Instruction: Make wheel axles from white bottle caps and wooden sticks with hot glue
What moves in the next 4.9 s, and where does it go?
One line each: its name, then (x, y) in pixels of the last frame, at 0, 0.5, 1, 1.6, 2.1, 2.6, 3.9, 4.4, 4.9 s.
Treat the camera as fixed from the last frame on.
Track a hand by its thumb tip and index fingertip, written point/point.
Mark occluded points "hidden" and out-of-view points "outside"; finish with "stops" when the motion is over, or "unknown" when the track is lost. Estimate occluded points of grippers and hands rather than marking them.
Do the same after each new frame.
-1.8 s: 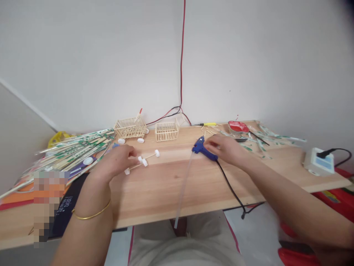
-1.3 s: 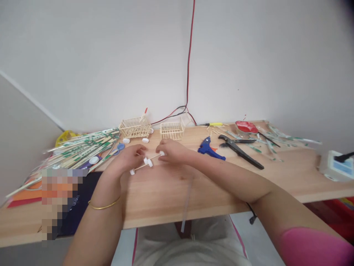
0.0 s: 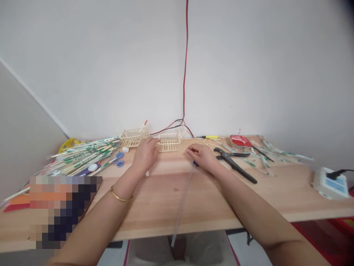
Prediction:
wooden stick basket without wheels: (169, 143) (172, 141) (179, 147) (182, 151) (184, 157) (182, 161) (176, 161) (180, 155) (183, 145)
left hand: (157, 146)/(160, 144) (171, 144)/(170, 148) (179, 143)/(180, 145) (181, 146)/(180, 149) (175, 152)/(178, 152) (171, 153)/(176, 155) (169, 145)/(171, 147) (171, 147)/(175, 147) (173, 152)/(174, 147)
right hand: (188, 151)/(187, 155) (196, 149)/(195, 152) (194, 154)/(193, 146) (196, 151)/(196, 146) (197, 147)/(197, 147) (193, 150)/(195, 152) (189, 151)/(192, 155) (190, 152)/(191, 154) (192, 155)/(191, 157)

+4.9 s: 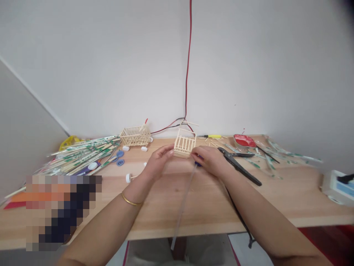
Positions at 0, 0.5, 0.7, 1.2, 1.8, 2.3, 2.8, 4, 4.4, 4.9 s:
wooden stick basket without wheels: (184, 145) (182, 145) (181, 145) (174, 143) stops
pair of wooden chopsticks: hidden hidden hidden hidden hidden hidden hidden (208, 149) (269, 126) (247, 132)
clear and green chopstick wrapper: hidden hidden hidden hidden hidden hidden hidden (176, 167) (209, 143) (213, 145)
left hand: (174, 152)/(175, 146) (179, 160)/(180, 153) (180, 162)/(181, 155) (183, 168)/(182, 156) (177, 161)/(179, 156) (137, 136)/(132, 146) (108, 159)/(101, 164) (182, 170)/(181, 178) (213, 146)/(210, 151) (217, 155)/(216, 155)
right hand: (193, 155)/(193, 157) (195, 154)/(194, 156) (195, 155)/(195, 156) (192, 153)/(188, 150) (192, 155)/(189, 156) (200, 149)/(210, 157) (207, 147)/(210, 154) (227, 136)/(219, 142) (296, 128)/(274, 124) (271, 127)/(256, 130)

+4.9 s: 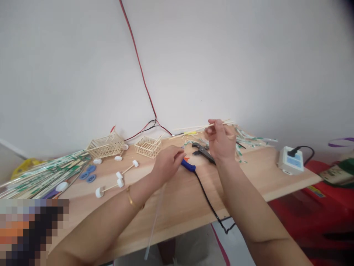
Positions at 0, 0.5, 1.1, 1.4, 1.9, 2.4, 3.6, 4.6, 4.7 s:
pair of wooden chopsticks: (204, 128) (153, 164) (153, 175) (153, 177) (150, 180) (152, 173) stops
left hand: (183, 153)/(184, 154) (152, 171)/(154, 180) (156, 174)/(159, 178) (155, 175)/(159, 179) (154, 176)/(158, 181) (154, 176)/(155, 182) (152, 177)/(154, 183) (150, 177)/(151, 185) (149, 178)/(148, 187)
right hand: (219, 121)/(211, 125) (151, 158)/(154, 160) (156, 164)/(156, 163) (154, 166)/(155, 165) (152, 169)/(155, 168) (156, 161)/(155, 164) (155, 165)/(154, 164) (159, 163)/(157, 161) (159, 169)/(157, 168)

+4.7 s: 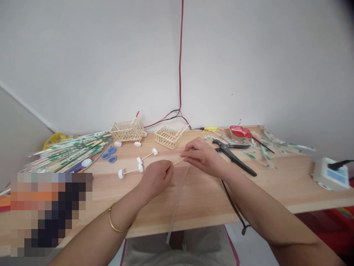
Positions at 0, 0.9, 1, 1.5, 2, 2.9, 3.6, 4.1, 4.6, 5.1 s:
pair of wooden chopsticks: (174, 163) (175, 156) (176, 158) (175, 158) (173, 158) (176, 159) (176, 160) (178, 157) stops
left hand: (172, 168)/(170, 175) (173, 164)/(175, 164) (174, 164)/(176, 165) (174, 163)/(174, 168) (174, 163)/(172, 168) (175, 170)/(175, 170) (175, 174)/(173, 176) (175, 172)/(173, 176) (171, 176)/(172, 179) (174, 176)/(175, 179)
right hand: (185, 160)/(182, 159) (176, 166)/(179, 171) (176, 165)/(179, 170) (174, 169)/(179, 173) (173, 171)/(174, 175) (178, 173)/(182, 177) (177, 175)/(176, 177) (176, 167)/(176, 168) (175, 167)/(177, 169) (174, 170)/(176, 171)

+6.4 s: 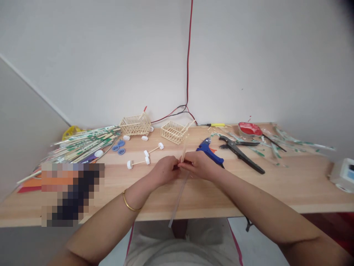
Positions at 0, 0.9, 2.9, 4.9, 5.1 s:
left hand: (177, 170)/(180, 172) (179, 166)/(182, 168) (81, 143)/(80, 144) (77, 161)/(79, 158) (164, 160)/(165, 160)

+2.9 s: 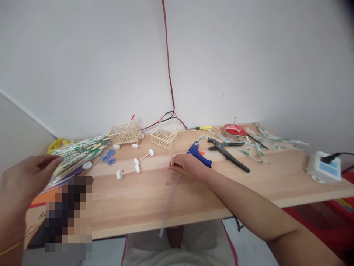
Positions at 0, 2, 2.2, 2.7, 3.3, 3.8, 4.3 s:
pair of wooden chopsticks: (171, 155) (174, 152) (174, 153) (173, 155) (174, 155) (175, 154) (178, 159)
left hand: (68, 156)/(67, 157) (64, 176)/(66, 172) (154, 167)/(155, 167) (172, 171)/(174, 163) (172, 172)/(172, 169) (173, 172)/(175, 173) (168, 167)/(172, 170)
right hand: (171, 168)/(175, 169) (172, 165)/(175, 168) (171, 168)/(175, 169) (170, 168)/(172, 169) (171, 169)/(174, 170) (170, 165)/(173, 167) (170, 167)/(168, 165)

